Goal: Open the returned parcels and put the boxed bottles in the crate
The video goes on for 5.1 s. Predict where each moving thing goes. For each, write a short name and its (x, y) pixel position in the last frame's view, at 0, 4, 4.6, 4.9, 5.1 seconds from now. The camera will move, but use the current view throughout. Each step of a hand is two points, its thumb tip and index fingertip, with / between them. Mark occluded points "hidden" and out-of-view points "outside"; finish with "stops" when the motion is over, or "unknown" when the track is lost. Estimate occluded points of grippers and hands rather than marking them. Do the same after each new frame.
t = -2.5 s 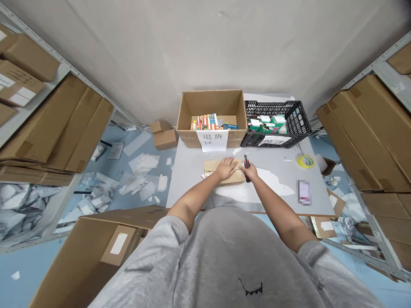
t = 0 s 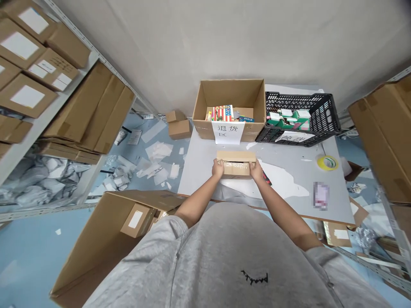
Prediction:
red and black utility knife: (266, 178) (261, 170) (268, 158) (233, 160) (228, 162)
left hand: (222, 160)/(217, 158) (221, 156)/(219, 159) (220, 164)/(219, 160) (224, 167)/(217, 165) (226, 167)/(218, 167)

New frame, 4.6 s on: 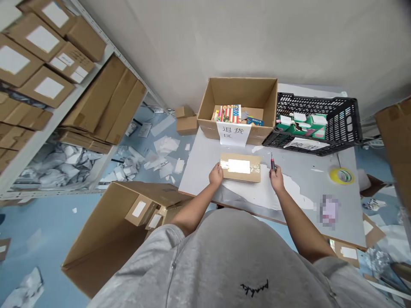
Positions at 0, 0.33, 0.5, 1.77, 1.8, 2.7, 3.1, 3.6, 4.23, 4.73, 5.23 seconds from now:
red and black utility knife: (273, 165) (235, 165) (230, 166) (273, 177) (275, 176) (256, 171) (273, 174) (274, 176) (264, 173) (260, 180) (256, 179)
left hand: (221, 166)/(221, 163) (225, 171)/(218, 167) (227, 171)/(220, 169) (227, 172)/(220, 169) (227, 172)/(219, 169) (228, 172)/(220, 169) (228, 172)/(219, 169) (227, 172)/(219, 169) (251, 170)/(254, 157) stops
right hand: (271, 170)/(272, 166) (236, 168)/(233, 164) (229, 168)/(229, 166) (264, 174)/(264, 175) (267, 175)/(267, 176) (249, 171)/(249, 171) (264, 173)/(264, 174) (269, 172)/(270, 174) (256, 172)/(263, 172) (262, 175)/(258, 176) (258, 172)/(255, 174)

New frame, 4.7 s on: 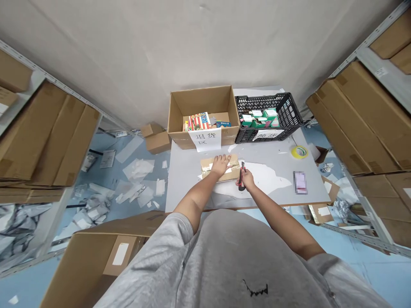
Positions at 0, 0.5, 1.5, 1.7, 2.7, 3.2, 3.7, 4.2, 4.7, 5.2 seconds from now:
red and black utility knife: (242, 175) (238, 174) (236, 174) (235, 174) (243, 174) (246, 174) (243, 165) (248, 168) (248, 176) (249, 181)
left hand: (232, 166)/(231, 156) (233, 166)/(231, 156) (233, 164)/(230, 157) (234, 165)/(230, 157) (234, 165)/(229, 159) (233, 167)/(230, 157) (234, 176)/(233, 165) (239, 184)/(235, 171) stops

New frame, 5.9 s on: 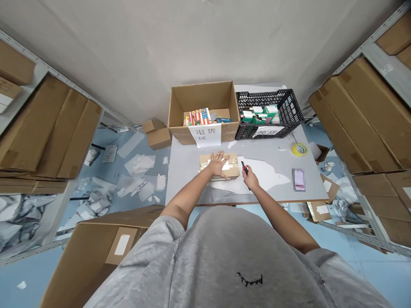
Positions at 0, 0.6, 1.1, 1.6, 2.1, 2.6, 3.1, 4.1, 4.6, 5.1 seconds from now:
red and black utility knife: (245, 171) (235, 169) (229, 159) (239, 171) (242, 153) (241, 160) (244, 167) (247, 161) (244, 158) (247, 170)
left hand: (229, 180)/(230, 157) (218, 156)/(204, 152) (205, 159)/(203, 166) (214, 154)/(208, 149) (208, 169)/(196, 165) (228, 163)/(226, 151) (230, 161)/(226, 151) (231, 163)/(226, 151) (240, 174)/(234, 161) (241, 173)/(233, 163)
right hand: (243, 171)/(244, 167) (230, 168)/(233, 167) (225, 162)/(226, 155) (231, 171)/(238, 170) (235, 156)/(240, 155) (234, 164)/(240, 161) (242, 164)/(242, 163) (241, 158)/(245, 159) (234, 157)/(241, 157) (244, 166)/(243, 163)

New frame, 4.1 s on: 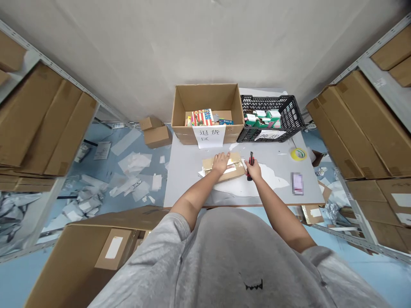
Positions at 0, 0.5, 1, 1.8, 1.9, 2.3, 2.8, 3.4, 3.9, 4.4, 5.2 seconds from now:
red and black utility knife: (250, 164) (247, 161) (250, 172) (251, 176) (250, 175) (251, 174) (255, 171) (249, 167) (252, 175) stops
left hand: (234, 166)/(229, 153) (243, 177)/(236, 164) (244, 176)/(236, 165) (243, 178)/(237, 168) (243, 177)/(237, 168) (244, 178)/(239, 168) (232, 178)/(228, 164) (217, 177)/(217, 171) (209, 174)/(210, 169) (210, 169)/(209, 159) (212, 160)/(210, 155)
right hand: (244, 161)/(247, 162) (236, 160)/(243, 160) (247, 169)/(245, 165) (247, 172)/(244, 167) (247, 172)/(244, 167) (246, 172)/(243, 168) (254, 175)/(254, 166) (249, 160)/(247, 156) (233, 181)/(228, 167) (231, 174)/(236, 162) (251, 165)/(257, 160)

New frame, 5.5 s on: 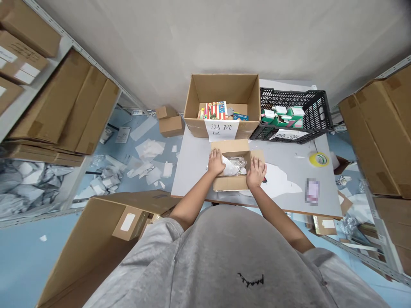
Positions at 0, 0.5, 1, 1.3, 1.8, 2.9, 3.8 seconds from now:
left hand: (222, 165)/(219, 149) (206, 164)/(208, 152) (214, 152)/(214, 154) (213, 148)/(213, 146) (221, 155)/(221, 155) (219, 176)/(219, 152) (220, 167)/(222, 165)
right hand: (250, 170)/(252, 157) (247, 171)/(254, 158) (245, 171)/(248, 154) (246, 168)/(249, 153) (249, 172)/(255, 157) (242, 183)/(239, 155) (242, 180)/(238, 155)

